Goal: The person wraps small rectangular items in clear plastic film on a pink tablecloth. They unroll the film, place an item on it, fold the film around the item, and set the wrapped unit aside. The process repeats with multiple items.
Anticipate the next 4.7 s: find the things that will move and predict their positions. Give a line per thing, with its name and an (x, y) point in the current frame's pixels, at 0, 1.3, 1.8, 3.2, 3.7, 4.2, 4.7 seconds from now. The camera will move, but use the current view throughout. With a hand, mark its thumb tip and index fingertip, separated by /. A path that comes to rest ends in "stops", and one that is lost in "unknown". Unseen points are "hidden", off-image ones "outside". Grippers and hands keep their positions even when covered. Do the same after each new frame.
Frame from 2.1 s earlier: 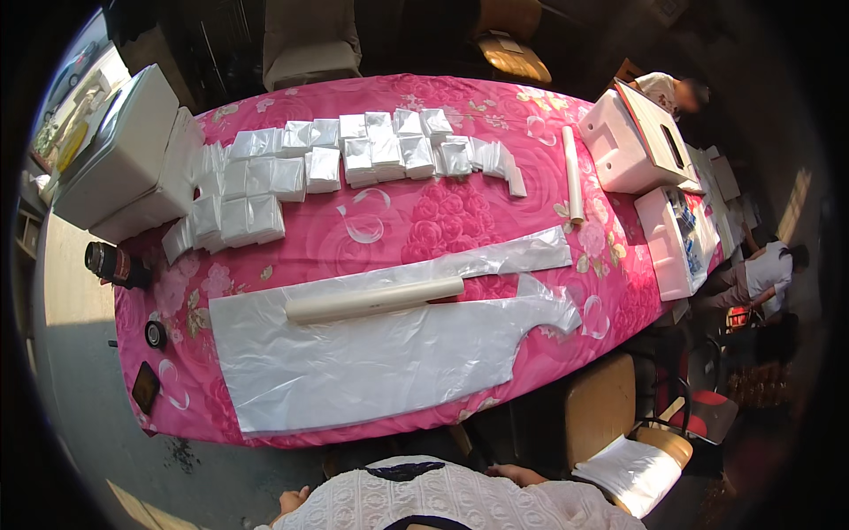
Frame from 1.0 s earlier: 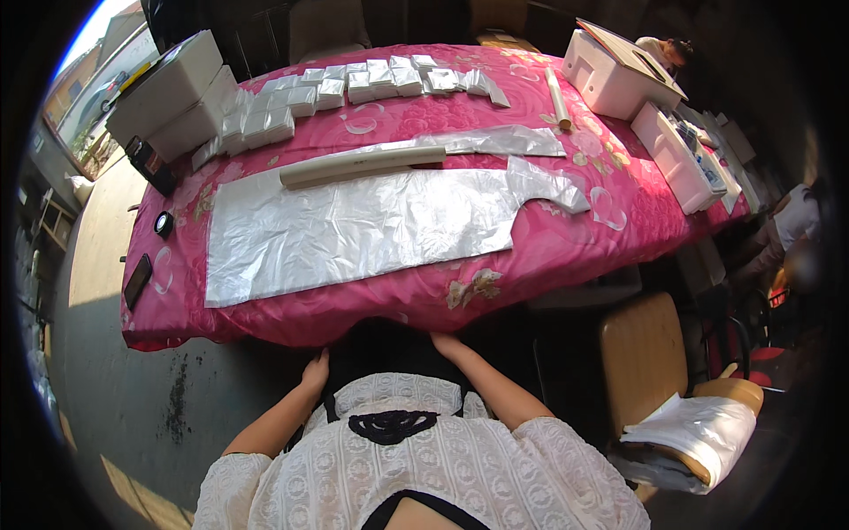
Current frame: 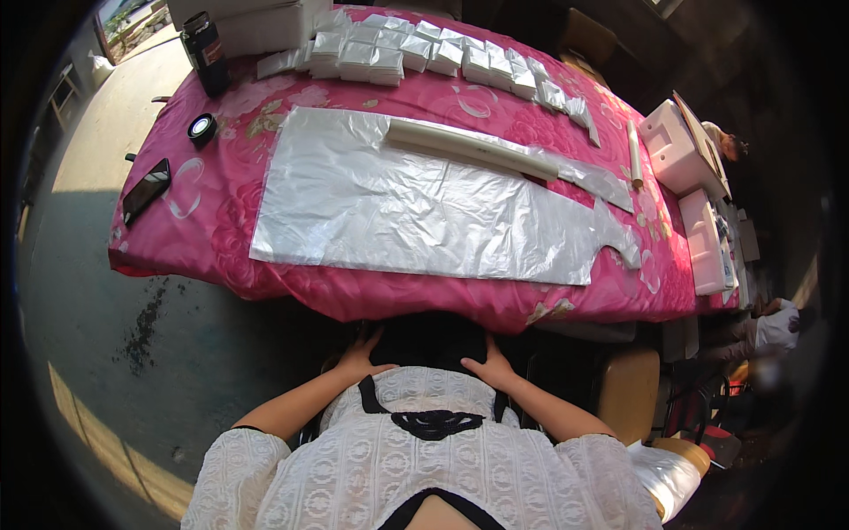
white plastic tube: (475, 147) (475, 147) (464, 143) (509, 236) (511, 235) (527, 229) (511, 237)
thin translucent plastic apron: (431, 205) (431, 205) (431, 205) (464, 218) (463, 220) (489, 218) (401, 214)
left hand: (394, 370)/(381, 324) (339, 370)/(336, 372) (439, 326)/(445, 312) (511, 279)/(513, 233) (511, 276)/(518, 234) (523, 220)/(516, 224) (358, 196)/(356, 207)
right hand: (461, 362)/(488, 328) (505, 325)/(482, 309) (512, 169)/(510, 145) (622, 251)/(626, 245) (619, 255)/(622, 254) (529, 250)/(529, 237) (525, 313)/(535, 317)

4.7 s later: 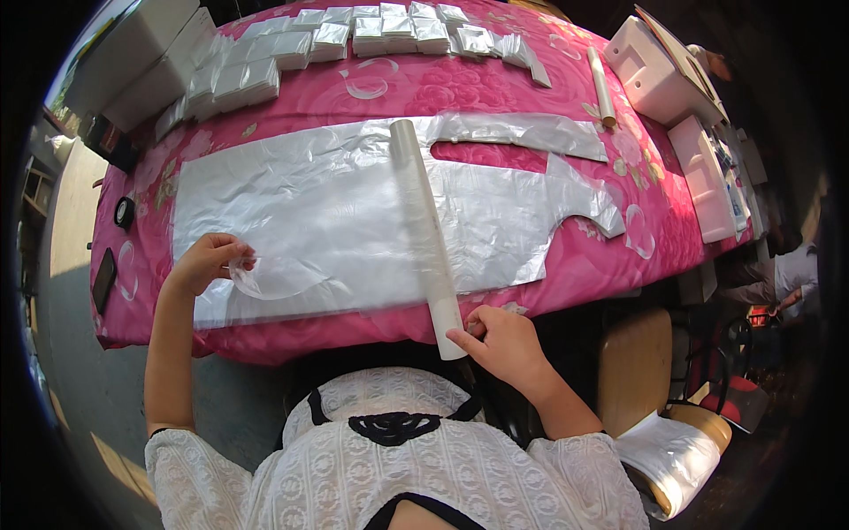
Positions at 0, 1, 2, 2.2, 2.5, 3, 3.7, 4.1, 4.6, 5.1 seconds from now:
white plastic tube: (428, 238) (423, 245) (417, 241) (417, 241) (417, 241) (417, 241) (417, 241) (419, 241) (375, 246) (267, 262)
thin translucent plastic apron: (325, 228) (314, 228) (314, 228) (314, 227) (316, 227) (315, 222) (304, 220) (304, 230) (279, 231) (253, 238)
left hand: (245, 245)/(250, 254) (388, 251)/(398, 228) (391, 252)/(398, 238) (389, 250)/(398, 237) (386, 249)/(395, 238) (375, 229)/(379, 221) (281, 215)/(289, 219) (230, 243)/(230, 227) (131, 265)/(134, 255) (184, 344)/(185, 329)
right hand: (452, 336)/(474, 331) (429, 355)/(439, 360) (473, 117)/(475, 100) (533, 123)/(537, 105) (557, 165)/(562, 158) (564, 162)/(571, 161) (308, 289)/(301, 241) (433, 295)/(430, 254) (349, 318)/(329, 265) (288, 272)/(263, 239)

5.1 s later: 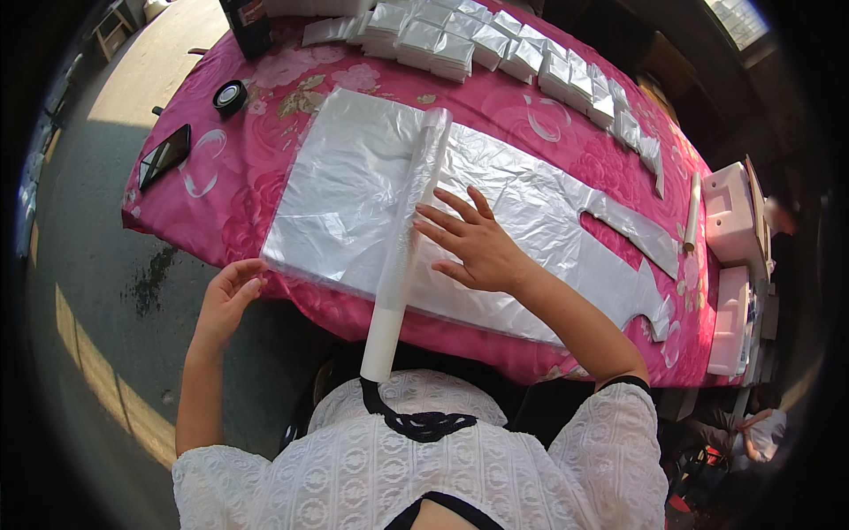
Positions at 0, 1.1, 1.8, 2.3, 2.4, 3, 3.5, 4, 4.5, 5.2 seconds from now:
white plastic tube: (405, 241) (433, 205) (430, 197) (477, 229) (476, 228) (412, 288) (404, 300) (409, 317) (464, 300) (481, 265)
thin translucent plastic apron: (371, 201) (453, 161) (460, 173) (513, 202) (511, 202) (433, 274) (442, 280) (509, 246) (504, 243) (501, 242)
left hand: (256, 280)/(261, 262) (340, 391)/(411, 353) (427, 343)/(420, 308) (425, 380)/(471, 347) (441, 356)/(466, 321) (388, 352)/(385, 353) (379, 362)/(378, 359) (349, 389)/(352, 379) (392, 313)/(395, 283) unknown
right hand: (433, 265)/(419, 221) (424, 260)/(354, 230) (454, 272)/(454, 276) (474, 316)/(428, 279) (475, 309)/(437, 284) (515, 246)/(510, 236) (502, 216)/(499, 222) (566, 188)/(564, 193) (563, 177)/(561, 183) (573, 168)/(575, 159)

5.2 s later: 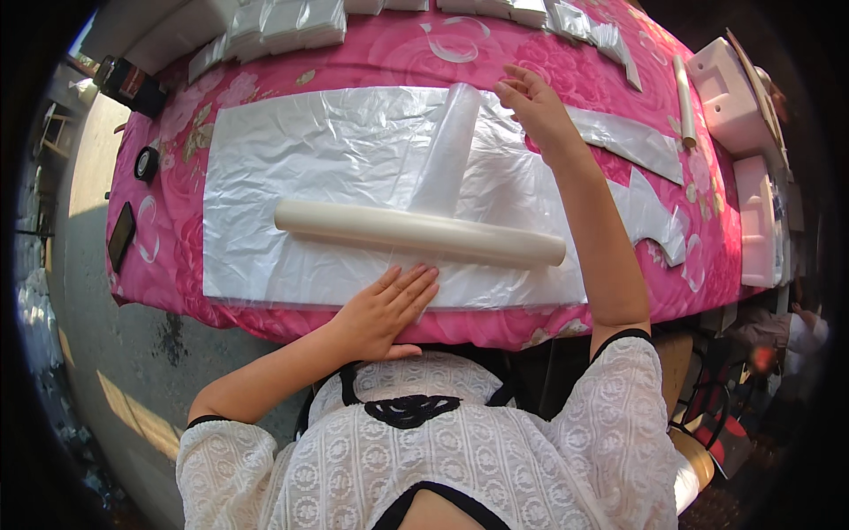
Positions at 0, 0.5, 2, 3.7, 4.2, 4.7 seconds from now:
white plastic tube: (421, 232) (544, 147) (446, 134) stops
thin translucent plastic apron: (441, 202) (436, 206) (430, 274) (437, 209) (447, 282) (442, 242)
right hand: (495, 84)/(501, 72) (566, 183)/(572, 148) (452, 278)/(428, 259) (464, 216)/(448, 190) (466, 269)/(453, 260) (460, 245)/(461, 247)

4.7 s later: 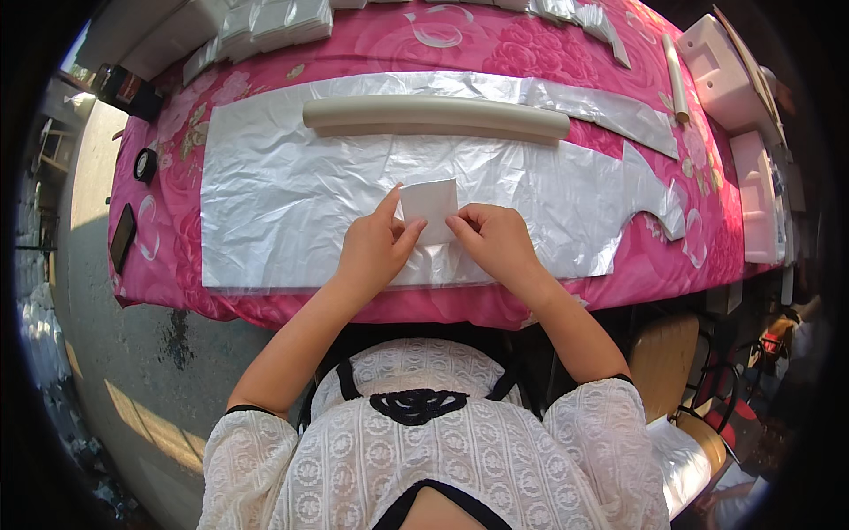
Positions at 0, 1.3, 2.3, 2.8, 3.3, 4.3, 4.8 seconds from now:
white plastic tube: (436, 114) (436, 114) (436, 114) (436, 114) (468, 137) (505, 221) (521, 211)
thin translucent plastic apron: (428, 212) (400, 284) (360, 20) (351, 20) stops
thin translucent plastic apron: (371, 183) (371, 183) (371, 183) (371, 183) (371, 183) (465, 190) (498, 198)
left hand: (419, 231)/(403, 193) (406, 308)/(407, 259) (338, 257)/(343, 237) (341, 259)/(351, 240) (404, 257)/(415, 233) (508, 288)/(517, 249) (491, 231)/(496, 220)
right hand: (453, 224)/(455, 227) (436, 303)/(436, 265) (372, 25)/(369, 24) (367, 42)/(363, 29) (566, 177)/(557, 144) (663, 217)/(666, 211) (510, 278)/(511, 251)

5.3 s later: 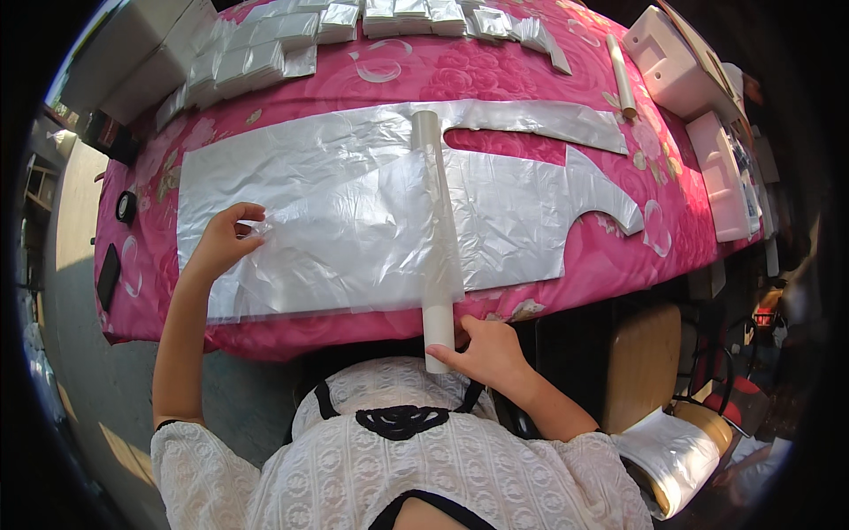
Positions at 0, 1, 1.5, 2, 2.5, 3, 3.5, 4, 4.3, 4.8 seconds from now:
thin translucent plastic apron: (338, 219) (338, 227) (355, 227) (373, 221) (368, 217) (375, 208) (378, 212) (381, 196) (362, 215) (339, 214)
left hand: (257, 241)/(260, 214) (269, 262)/(257, 249) (247, 236)/(245, 238) (229, 240)/(222, 214) (420, 256)/(420, 211) (418, 265)/(415, 215) (415, 263)/(415, 213) (299, 172)/(375, 206) (277, 237)/(288, 229) (158, 264)/(148, 245)
right hand: (436, 345)/(464, 336) (389, 315)/(411, 280) (510, 220)/(508, 225) (627, 239)/(625, 241) (448, 344)/(460, 344) (446, 132)/(440, 148) (646, 113)/(635, 100) (264, 243)/(236, 203) (240, 365)/(196, 340) (439, 285)/(424, 233)

